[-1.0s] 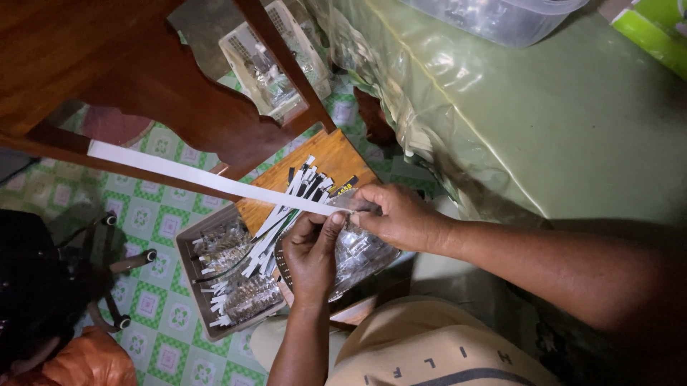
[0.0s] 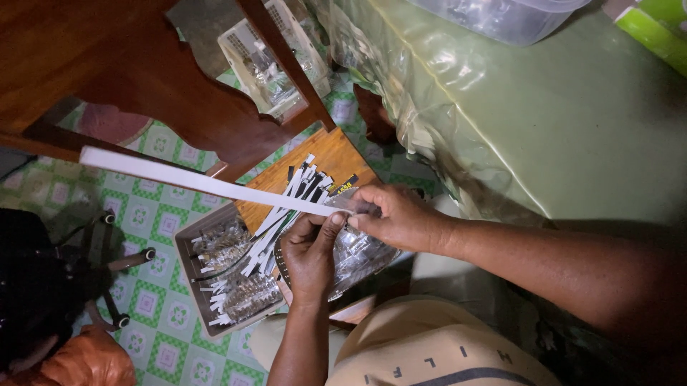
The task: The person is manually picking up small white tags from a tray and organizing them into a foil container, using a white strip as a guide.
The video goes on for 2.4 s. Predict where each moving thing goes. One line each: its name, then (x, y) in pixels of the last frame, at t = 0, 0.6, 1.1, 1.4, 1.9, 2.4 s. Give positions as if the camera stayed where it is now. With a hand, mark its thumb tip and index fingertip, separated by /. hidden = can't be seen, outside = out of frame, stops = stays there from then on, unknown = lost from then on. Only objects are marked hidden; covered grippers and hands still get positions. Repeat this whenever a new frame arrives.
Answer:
long white paper strip: (218, 188) (243, 173) (238, 173) (249, 172) (243, 177) (215, 202)
small metal stapler: hidden hidden hidden hidden (248, 284) (301, 249)
left hand: (345, 213)/(342, 222) (316, 225)/(317, 224) (276, 286)/(277, 282) (309, 287)/(293, 289) (264, 288)/(254, 287) (311, 261)/(295, 241)

